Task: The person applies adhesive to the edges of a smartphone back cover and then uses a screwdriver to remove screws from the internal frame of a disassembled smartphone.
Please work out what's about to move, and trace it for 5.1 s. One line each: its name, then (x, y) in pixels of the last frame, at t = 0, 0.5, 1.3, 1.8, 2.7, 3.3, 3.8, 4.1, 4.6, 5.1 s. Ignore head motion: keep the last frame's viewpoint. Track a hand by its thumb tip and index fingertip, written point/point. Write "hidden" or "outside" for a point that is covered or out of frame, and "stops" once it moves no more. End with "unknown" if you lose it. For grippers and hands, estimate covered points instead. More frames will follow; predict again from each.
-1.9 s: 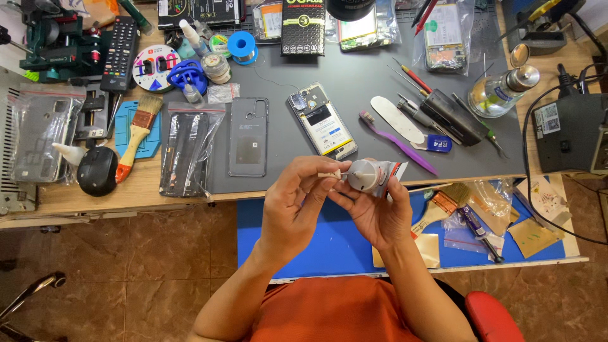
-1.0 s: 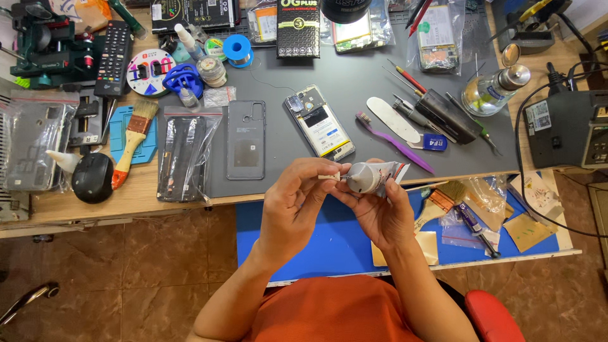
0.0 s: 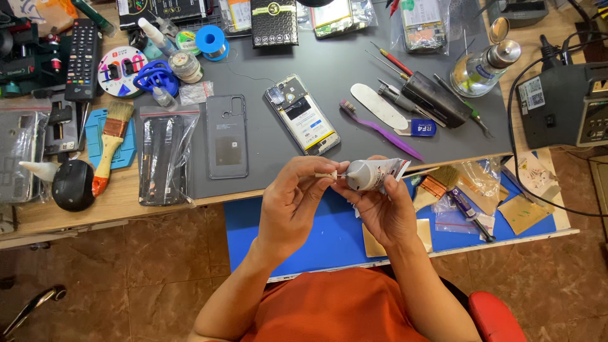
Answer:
B-7000 glue tube: (374, 173) (377, 176) (363, 114) (368, 109) (341, 59) (346, 53) (346, 53) (346, 53) (330, 51) (421, 25)
small white glue cap: (326, 175) (327, 182) (341, 115) (348, 78) (302, 62) (301, 58) (301, 58) (301, 58) (303, 54) (369, 17)
opened grey smartphone with white battery: (301, 116) (301, 116) (301, 116) (301, 116) (301, 116) (301, 116) (287, 108) (273, 85) (273, 72) (273, 72)
grey phone back cover: (227, 136) (227, 136) (227, 136) (227, 136) (227, 136) (227, 136) (227, 136) (227, 136) (226, 130) (240, 134)
left hand: (327, 176)/(333, 167) (325, 182)/(334, 174) (285, 171)/(289, 158) (292, 174)/(292, 160) (282, 177)/(283, 164) (186, 166)/(134, 145) (174, 169)/(123, 147) (188, 156)/(144, 134) (239, 142)/(189, 122) (247, 149)/(210, 129)
right hand: (391, 178)/(370, 160) (389, 186)/(376, 163) (365, 111)/(379, 89) (401, 153)/(410, 134) (358, 68)/(360, 41) (298, 127)/(309, 94) (296, 137)/(308, 90) (291, 113)/(290, 64) (334, 67)/(330, 36) (347, 63)/(350, 27)

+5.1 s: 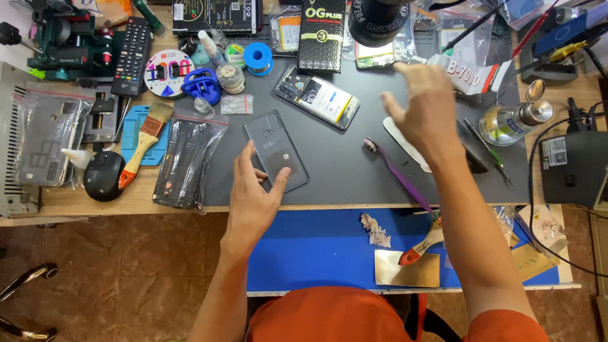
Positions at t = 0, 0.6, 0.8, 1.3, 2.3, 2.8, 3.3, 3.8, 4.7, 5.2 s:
opened grey smartphone with white battery: (317, 97) (317, 91) (306, 97) (314, 111) stops
grey phone back cover: (276, 152) (281, 148) (281, 148) (286, 147) (304, 148) stops
black Oppo smartphone with yellow-edged battery: hidden hidden hidden hidden outside outside outside outside (270, 203) (280, 217)
black phone back cover: hidden hidden hidden hidden hidden hidden outside outside (291, 196) (288, 211)
left hand: (286, 170)/(251, 144) (257, 176)/(236, 151) (248, 169)/(226, 139) (238, 160)/(223, 131) outside outside outside outside (288, 207)/(270, 172) (244, 208)/(288, 176)
right hand: (387, 98)/(397, 67) (342, 118)/(346, 74) (325, 128)/(330, 88) (307, 173)/(308, 120) (90, 253)/(74, 238) (62, 246)/(53, 229) (62, 165)/(63, 130) (19, 207)/(11, 202) (312, 215)/(298, 193) (312, 248)/(313, 199)

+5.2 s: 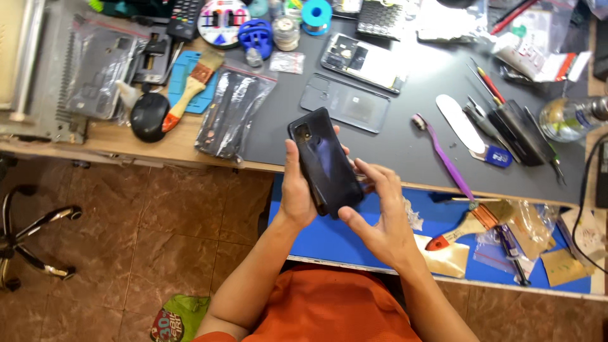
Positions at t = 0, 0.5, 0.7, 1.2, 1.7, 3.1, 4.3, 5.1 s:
black Oppo smartphone with yellow-edged battery: (323, 161) (346, 190) (348, 193) (354, 197) (361, 209) (345, 181) (365, 176) (369, 174)
black phone back cover: (328, 162) (344, 192) (345, 195) (352, 201) (357, 212) (357, 228) (352, 228) (352, 228)
left hand: (286, 142)/(339, 128) (315, 167)/(368, 161) (323, 171)/(371, 165) (332, 169)/(377, 177) (339, 177)/(386, 189) (326, 184)/(363, 185) (354, 195)/(351, 164) (367, 191)/(363, 177)
right hand: (340, 207)/(358, 159) (362, 174)/(370, 164) (364, 174)/(373, 172) (373, 174)/(378, 173) (374, 186)/(379, 186) (367, 236)/(372, 237) (410, 202)/(416, 176) (441, 191)/(443, 180)

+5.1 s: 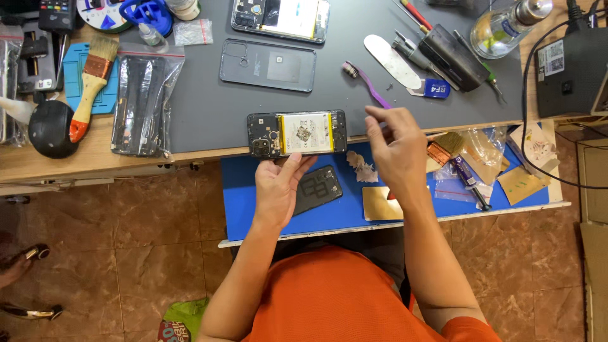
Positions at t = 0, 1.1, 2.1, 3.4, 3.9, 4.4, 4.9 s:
black Oppo smartphone with yellow-edged battery: (296, 134) (270, 152) (264, 167) (273, 164) (285, 151) (291, 157) (294, 157)
black electric screwdriver with thin shaft: (453, 58) (369, 168) (369, 171) (370, 181) (377, 175) (380, 186) (379, 191)
left hand: (300, 151)/(293, 139) (271, 155)/(264, 110) (263, 171)/(264, 121) (274, 162)/(276, 118) (285, 149)/(288, 111) (290, 152)/(296, 116) (295, 150)/(298, 117)
right hand: (369, 118)/(366, 106) (364, 171)/(363, 154) (355, 174)/(365, 152) (357, 185)/(367, 163) (362, 182)/(371, 159) (366, 193)/(375, 169) (365, 198)/(372, 174)

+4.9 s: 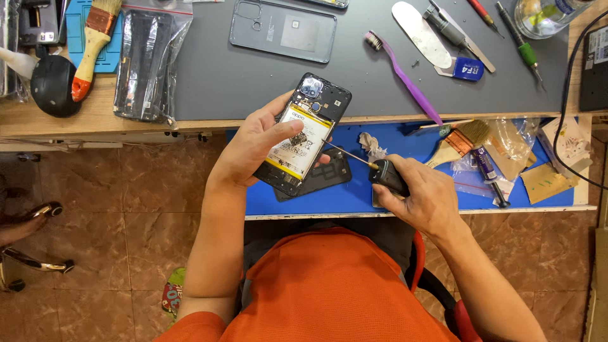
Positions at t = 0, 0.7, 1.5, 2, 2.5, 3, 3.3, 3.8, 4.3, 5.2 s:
black Oppo smartphone with yellow-edged battery: (303, 134) (303, 130) (298, 122) (296, 121) (289, 114) (266, 106) (263, 105) (261, 103) (247, 94) (234, 89)
black electric screwdriver with thin shaft: (390, 178) (387, 181) (378, 190) (381, 184) (385, 156) (368, 167) (368, 168) stops
left hand: (304, 126)/(311, 91) (304, 120)/(312, 87) (298, 110)/(303, 78) (295, 110)/(299, 76) (284, 102)/(296, 71) (259, 92)/(270, 65) (255, 93)/(261, 62) (254, 92)/(257, 61) (249, 90)/(253, 67) (239, 92)/(232, 57)
right hand: (375, 184)/(386, 159) (372, 190)/(381, 163) (364, 199)/(371, 171) (365, 194)/(373, 166) (373, 164)/(382, 137) (354, 177)/(360, 141) (354, 179)/(359, 142) (351, 184)/(356, 153) (350, 182)/(358, 153) (355, 179)/(366, 151)

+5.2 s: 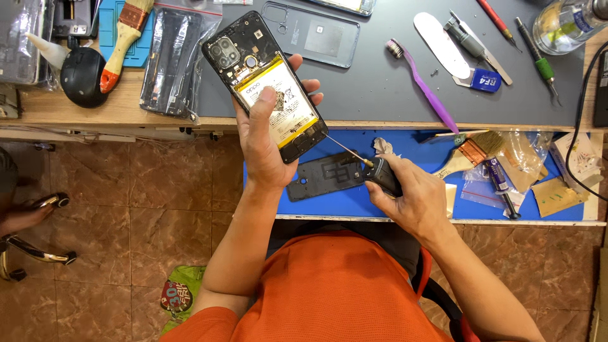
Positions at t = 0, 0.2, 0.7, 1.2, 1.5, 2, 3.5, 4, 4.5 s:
black Oppo smartphone with yellow-edged battery: (265, 87) (266, 87) (265, 89) (268, 84) (271, 85) (270, 85) (269, 85) (271, 85) (276, 81)
left hand: (270, 90)/(264, 57) (270, 90)/(265, 57) (269, 91)/(260, 58) (272, 89)/(262, 53) (276, 89)/(266, 51) (278, 89)/(268, 53) (277, 90)/(265, 54) (280, 90)/(269, 54) (284, 86)/(277, 54)

